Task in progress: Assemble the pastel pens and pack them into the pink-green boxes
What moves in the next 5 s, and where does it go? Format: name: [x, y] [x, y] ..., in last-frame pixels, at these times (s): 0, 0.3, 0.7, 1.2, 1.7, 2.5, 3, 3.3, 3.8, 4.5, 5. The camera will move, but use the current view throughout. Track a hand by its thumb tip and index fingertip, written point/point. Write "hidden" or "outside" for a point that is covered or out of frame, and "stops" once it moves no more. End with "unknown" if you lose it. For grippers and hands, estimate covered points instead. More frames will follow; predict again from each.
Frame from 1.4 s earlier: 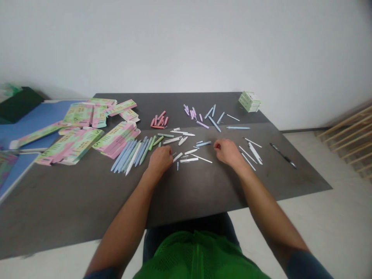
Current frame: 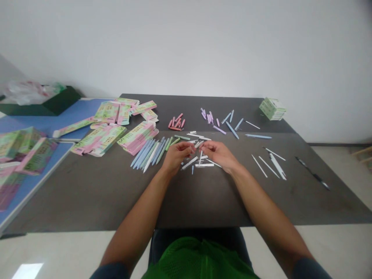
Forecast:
thin white ink refill: [202, 153] [208, 151] [214, 148] [217, 150] [211, 155] [204, 133] [195, 130] [195, 130] [207, 136] [207, 147] [206, 148]
left hand: [195, 149]/[194, 146] [194, 147]/[191, 149] [194, 151]/[190, 150] [190, 153]/[187, 152] [178, 147]/[180, 143] [183, 150]/[182, 148] [182, 149]/[183, 147] [179, 148]/[179, 145] [185, 151]/[186, 147] [197, 152]/[196, 149] [197, 152]/[197, 151]
right hand: [200, 149]/[199, 151] [204, 148]/[204, 150] [215, 145]/[211, 147] [211, 155]/[211, 156] [206, 159]/[206, 162] [202, 135]/[201, 136] [195, 133]/[193, 133] [198, 137]/[195, 135] [206, 139]/[204, 140] [207, 149]/[206, 148] [206, 150]/[204, 150]

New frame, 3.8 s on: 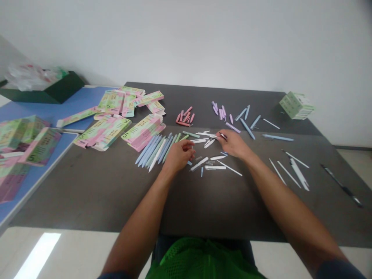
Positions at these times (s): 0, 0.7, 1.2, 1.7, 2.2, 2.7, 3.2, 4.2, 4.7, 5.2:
thin white ink refill: [221, 136] [223, 151] [221, 152] [221, 152] [221, 151] [220, 153] stops
left hand: [196, 151]/[196, 147] [210, 154]/[208, 150] [211, 154]/[209, 153] [211, 154]/[211, 152] [211, 153]/[212, 153] [214, 153]/[213, 152] [214, 153]/[211, 151] [198, 152]/[199, 153] [198, 150]/[199, 152] [192, 124]/[193, 118]
right hand: [219, 137]/[217, 139] [222, 151]/[220, 149] [221, 153]/[218, 152] [222, 153]/[219, 151] [223, 153]/[220, 151] [220, 156]/[219, 151] [219, 156]/[218, 155] stops

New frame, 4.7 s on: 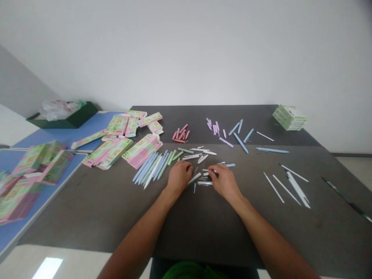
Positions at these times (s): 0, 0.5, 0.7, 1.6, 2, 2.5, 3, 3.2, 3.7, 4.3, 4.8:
left hand: [191, 166]/[193, 168] [186, 141]/[188, 135] [186, 140]/[189, 136] [201, 165]/[201, 163] [203, 167]/[201, 165] [205, 168]/[204, 167] [204, 168]/[204, 167] [203, 169]/[204, 170] [185, 166]/[186, 167] [169, 164]/[172, 162] [179, 168]/[182, 166]
right hand: [210, 171]/[208, 172] [211, 170]/[208, 171] [211, 169]/[208, 171] [214, 165]/[211, 164] [212, 168]/[210, 167] [209, 168]/[207, 167] [209, 168]/[206, 169] [208, 169]/[207, 168] [211, 169]/[209, 170] stops

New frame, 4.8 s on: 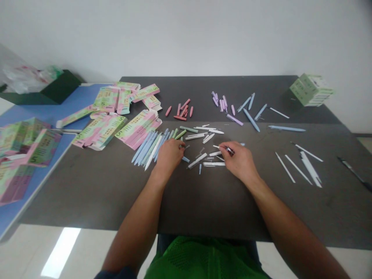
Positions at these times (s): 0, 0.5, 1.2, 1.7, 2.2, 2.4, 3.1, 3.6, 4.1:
thin white ink refill: [223, 148] [225, 146] [245, 136] [235, 141] [218, 148] [217, 149] [216, 149] [215, 149] [214, 152]
left hand: [182, 148]/[185, 146] [186, 152]/[186, 148] [190, 151]/[187, 154] [193, 146]/[193, 148] [206, 149]/[203, 144] [209, 149]/[204, 145] [214, 151]/[207, 145] [211, 149]/[207, 146] [214, 157]/[215, 155]
right hand: [222, 148]/[218, 148] [224, 147]/[220, 146] [242, 136]/[240, 136] [233, 141]/[230, 141] [219, 150]/[215, 150] [219, 150]/[214, 150] [217, 151]/[215, 150] stops

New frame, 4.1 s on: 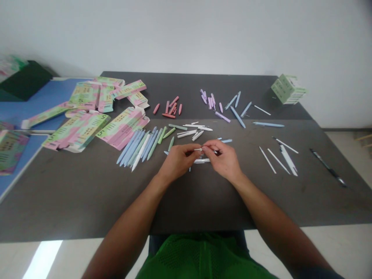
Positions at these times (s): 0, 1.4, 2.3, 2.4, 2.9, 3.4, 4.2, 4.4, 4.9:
white pen barrel with clip: [203, 160] [210, 149] [212, 143] [213, 142] [209, 144] [195, 146] [198, 146] [201, 144] [197, 146]
thin white ink refill: [202, 150] [215, 147] [216, 149] [217, 148] [214, 149] [208, 153] [209, 153] [211, 152] [219, 149]
left hand: [203, 154]/[204, 152] [195, 147]/[195, 151] [197, 144]/[199, 146] [199, 146]/[201, 148] [204, 153]/[204, 151] [190, 139]/[189, 137] [199, 148]/[198, 141] [201, 149]/[201, 141] [201, 150]/[200, 146]
right hand: [204, 149]/[203, 149] [208, 149]/[204, 136] [204, 149]/[206, 149] [204, 149]/[206, 147] [203, 151]/[202, 150] [200, 154]/[196, 152] [199, 155]/[195, 152] [199, 154]/[197, 154] [207, 149]/[203, 143]

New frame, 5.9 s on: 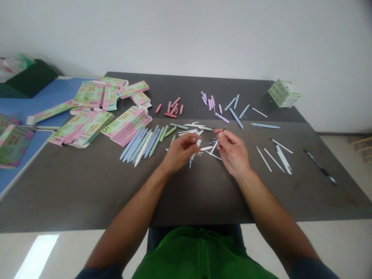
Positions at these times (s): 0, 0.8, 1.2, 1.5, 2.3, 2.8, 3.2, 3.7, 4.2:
white pen barrel half: [206, 149] [206, 149] [206, 149] [206, 149] [212, 140] [211, 140] [208, 141] [210, 140] [223, 128]
thin white ink refill: [217, 143] [209, 142] [208, 142] [193, 140] [192, 143] [193, 144] [195, 144] [196, 144] [192, 139]
left hand: [202, 147]/[202, 140] [201, 150]/[205, 148] [203, 148]/[205, 146] [194, 140]/[194, 145] [188, 145]/[189, 148] [189, 145]/[191, 149] [192, 146]/[193, 150] [192, 145]/[192, 150] [189, 143]/[190, 147]
right hand: [220, 134]/[214, 132] [209, 141]/[205, 143] [207, 143]/[205, 146] [214, 141]/[212, 137] [215, 141]/[210, 141] [215, 140]/[210, 139] [212, 141]/[208, 140] [212, 141]/[209, 138] [223, 131]/[221, 128]

